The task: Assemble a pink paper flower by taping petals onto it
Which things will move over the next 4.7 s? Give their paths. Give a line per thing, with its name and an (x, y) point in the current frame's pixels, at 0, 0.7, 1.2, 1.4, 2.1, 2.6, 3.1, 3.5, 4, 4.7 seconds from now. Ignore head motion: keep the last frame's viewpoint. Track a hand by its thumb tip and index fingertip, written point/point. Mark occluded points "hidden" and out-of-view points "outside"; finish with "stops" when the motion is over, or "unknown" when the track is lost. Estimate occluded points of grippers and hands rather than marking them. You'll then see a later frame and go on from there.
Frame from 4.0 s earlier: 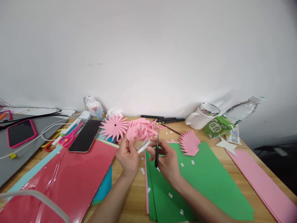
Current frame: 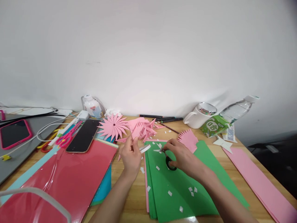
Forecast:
thin roll of white tape: (144, 151) (145, 155) (143, 156) (143, 157) (142, 159) stops
partly assembled pink paper flower: (137, 133) (141, 133) (143, 132) (147, 134) (150, 142) (152, 145) stops
left hand: (135, 138)/(137, 142) (139, 139)/(142, 143) (142, 138)/(137, 130) (147, 139)/(141, 130) (151, 144)/(151, 138) (151, 147)/(151, 142) (150, 149)/(152, 145) (149, 149)/(151, 145) (149, 148)/(150, 145) (147, 148)/(148, 144)
right hand: (173, 160)/(163, 151) (162, 151)/(161, 151) (162, 150)/(162, 152) (162, 145)/(164, 148) (152, 137)/(150, 138) (154, 141)/(147, 141) (153, 141)/(146, 138) (153, 142)/(148, 141) (155, 140)/(153, 144) (156, 138)/(157, 139)

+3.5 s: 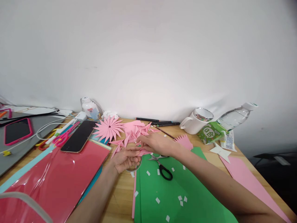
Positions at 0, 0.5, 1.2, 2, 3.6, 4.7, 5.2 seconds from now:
right hand: (144, 147)/(140, 145) (145, 144)/(144, 148) (148, 143)/(147, 144) (144, 143)/(145, 146) (143, 147)/(141, 152) (142, 147)/(141, 151) (142, 147)/(142, 148)

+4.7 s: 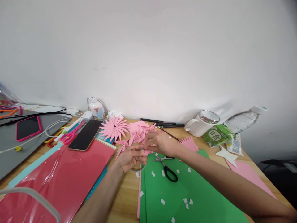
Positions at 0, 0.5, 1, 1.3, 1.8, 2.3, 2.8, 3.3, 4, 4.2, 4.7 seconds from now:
partly assembled pink paper flower: (148, 151) (148, 151) (147, 152) (147, 152) (147, 153) (147, 154) (148, 154) (148, 154) (147, 143) (146, 141) (145, 138)
left hand: (145, 152)/(146, 147) (145, 152)/(147, 148) (146, 152)/(147, 148) (147, 152)/(147, 148) (147, 152)/(148, 149) (147, 154)/(149, 151) (147, 154)/(149, 150) (148, 155)/(149, 152) (146, 145)/(145, 136) (148, 146)/(145, 136) (146, 144)/(143, 135)
right hand: (147, 147)/(146, 151) (147, 147)/(148, 148) (145, 146)/(146, 147) (146, 147)/(146, 148) (145, 147)/(146, 148) (145, 150)/(144, 151) (148, 148)/(148, 150) (149, 150)/(147, 151) (149, 147)/(145, 148) (151, 141)/(149, 142) (144, 141)/(143, 145)

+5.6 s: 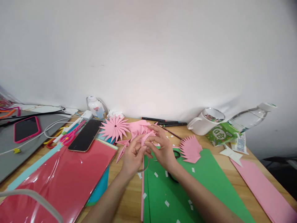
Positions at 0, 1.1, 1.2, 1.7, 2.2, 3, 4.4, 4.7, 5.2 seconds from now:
partly assembled pink paper flower: (148, 138) (148, 138) (148, 138) (148, 138) (148, 138) (148, 138) (150, 147) (153, 153) (155, 156)
left hand: (148, 145)/(145, 136) (149, 145)/(146, 136) (150, 145)/(146, 136) (149, 146)/(145, 136) (150, 146)/(146, 136) (149, 146)/(145, 136) (148, 150)/(151, 143) (148, 154)/(151, 150) (148, 156)/(155, 152)
right hand: (147, 141)/(146, 146) (147, 141)/(146, 146) (147, 142)/(145, 146) (147, 141)/(146, 146) (147, 142)/(146, 146) (147, 142)/(146, 146) (150, 141)/(147, 144) (154, 145)/(152, 150) (157, 149)/(153, 151)

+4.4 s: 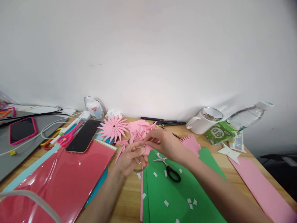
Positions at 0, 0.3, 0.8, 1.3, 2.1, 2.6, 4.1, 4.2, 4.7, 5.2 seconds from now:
partly assembled pink paper flower: (149, 147) (151, 153) (154, 157) (155, 158) (156, 159) (155, 158) (156, 159) (156, 159) (157, 161) (157, 159)
left hand: (147, 150)/(150, 143) (147, 154)/(150, 151) (147, 156)/(154, 153) (147, 157)/(153, 156) (147, 159)/(153, 157) (147, 158)/(154, 153) (148, 159)/(154, 155) (148, 159)/(154, 156) (150, 161)/(152, 160) (149, 158)/(151, 157)
right hand: (149, 142)/(146, 144) (153, 146)/(151, 150) (156, 149)/(152, 152) (157, 151)/(151, 155) (155, 152)/(154, 156) (157, 151)/(150, 155) (156, 152)/(152, 154) (156, 153)/(153, 155) (156, 155)/(154, 157) (153, 153)/(151, 155)

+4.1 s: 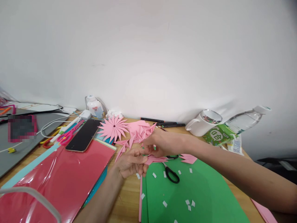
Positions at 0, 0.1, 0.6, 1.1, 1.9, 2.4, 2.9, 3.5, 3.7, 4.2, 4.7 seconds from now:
partly assembled pink paper flower: (156, 160) (156, 160) (157, 162) (157, 159) (153, 160) (154, 153) (151, 144) (150, 143) (151, 141) stops
left hand: (148, 159)/(154, 156) (148, 160)/(154, 157) (150, 161)/(152, 161) (149, 159)/(151, 158) (150, 159)/(152, 159) (151, 155)/(153, 147) (150, 148)/(147, 136) (149, 147)/(147, 137) (149, 147)/(147, 138) (150, 147)/(147, 136) (150, 147)/(147, 135)

